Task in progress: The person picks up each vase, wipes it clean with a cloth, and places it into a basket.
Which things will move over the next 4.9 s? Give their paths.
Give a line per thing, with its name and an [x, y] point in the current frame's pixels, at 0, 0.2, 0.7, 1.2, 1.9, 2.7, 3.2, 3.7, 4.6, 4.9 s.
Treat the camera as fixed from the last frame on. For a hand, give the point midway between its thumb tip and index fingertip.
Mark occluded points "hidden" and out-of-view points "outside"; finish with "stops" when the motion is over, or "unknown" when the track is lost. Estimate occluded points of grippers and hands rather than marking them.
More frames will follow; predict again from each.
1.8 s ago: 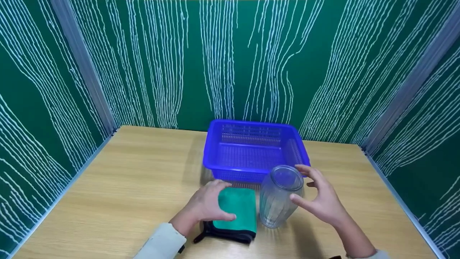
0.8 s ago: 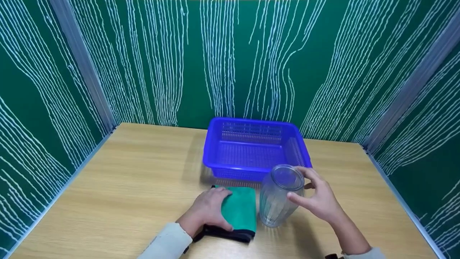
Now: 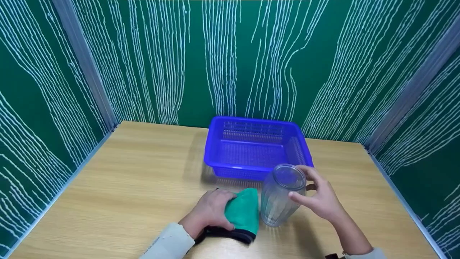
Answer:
green cloth with black trim: [239, 214] [240, 214] [241, 215] [238, 201] [254, 191] [265, 192] [266, 192] [265, 193] [262, 197] [260, 202]
left hand: [244, 210] [244, 211] [243, 213] [241, 198] [256, 182] [279, 178] [284, 177] [283, 180] [278, 185] [276, 191]

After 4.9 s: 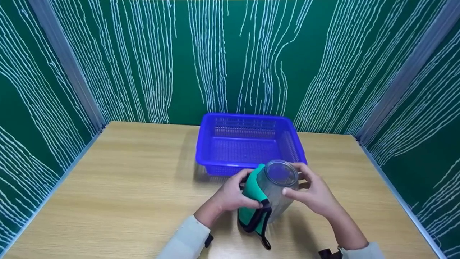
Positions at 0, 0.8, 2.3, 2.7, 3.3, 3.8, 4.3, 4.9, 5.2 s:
green cloth with black trim: [254, 199] [252, 204] [250, 210] [250, 210] [252, 202] [256, 195] [260, 188] stops
left hand: [270, 187] [268, 193] [266, 200] [267, 199] [268, 188] [271, 177] [280, 171] [277, 173] [276, 176]

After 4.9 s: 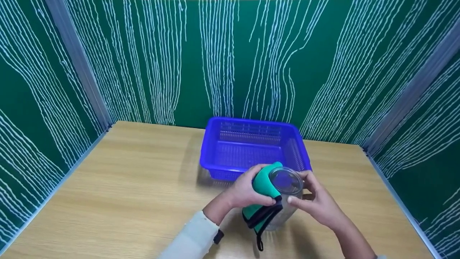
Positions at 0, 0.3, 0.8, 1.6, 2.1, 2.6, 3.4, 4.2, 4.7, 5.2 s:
green cloth with black trim: [263, 196] [261, 197] [258, 199] [255, 208] [253, 213] [252, 215] [254, 208] [262, 198] [263, 196] [259, 200]
left hand: [282, 181] [281, 184] [278, 186] [274, 196] [272, 203] [272, 204] [272, 192] [281, 180] [283, 180] [280, 186]

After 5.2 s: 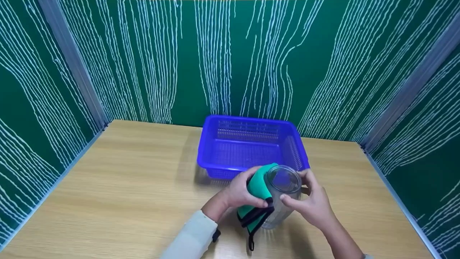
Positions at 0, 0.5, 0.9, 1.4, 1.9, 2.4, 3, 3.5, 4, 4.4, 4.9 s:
green cloth with black trim: [257, 199] [252, 207] [250, 213] [249, 214] [249, 210] [254, 201] [261, 194] [258, 199] [254, 207] [251, 213] [250, 215]
left hand: [278, 185] [275, 195] [273, 202] [271, 205] [270, 198] [274, 188] [283, 179] [278, 187] [275, 196] [272, 202] [269, 209]

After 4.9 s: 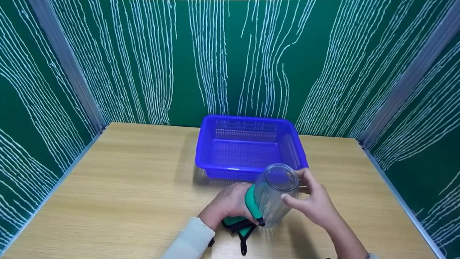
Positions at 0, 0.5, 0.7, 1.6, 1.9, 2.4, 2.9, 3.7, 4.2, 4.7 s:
green cloth with black trim: [249, 214] [247, 211] [249, 205] [255, 196] [254, 197] [252, 204] [250, 206] [246, 214] stops
left hand: [268, 207] [267, 199] [268, 193] [274, 179] [273, 183] [271, 191] [270, 194] [267, 203] [266, 205] [266, 201]

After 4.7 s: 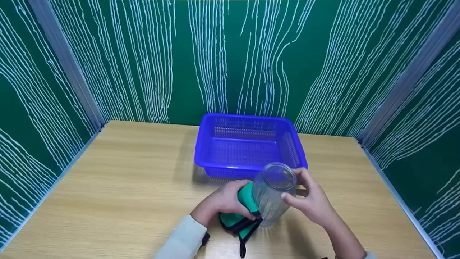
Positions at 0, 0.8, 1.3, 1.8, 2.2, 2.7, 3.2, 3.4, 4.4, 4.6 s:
green cloth with black trim: [245, 212] [248, 201] [252, 195] [257, 192] [256, 193] [255, 194] [251, 200] [250, 202] [246, 211] [245, 211]
left hand: [265, 199] [266, 186] [271, 180] [277, 177] [275, 179] [274, 180] [271, 187] [270, 190] [268, 199] [267, 201]

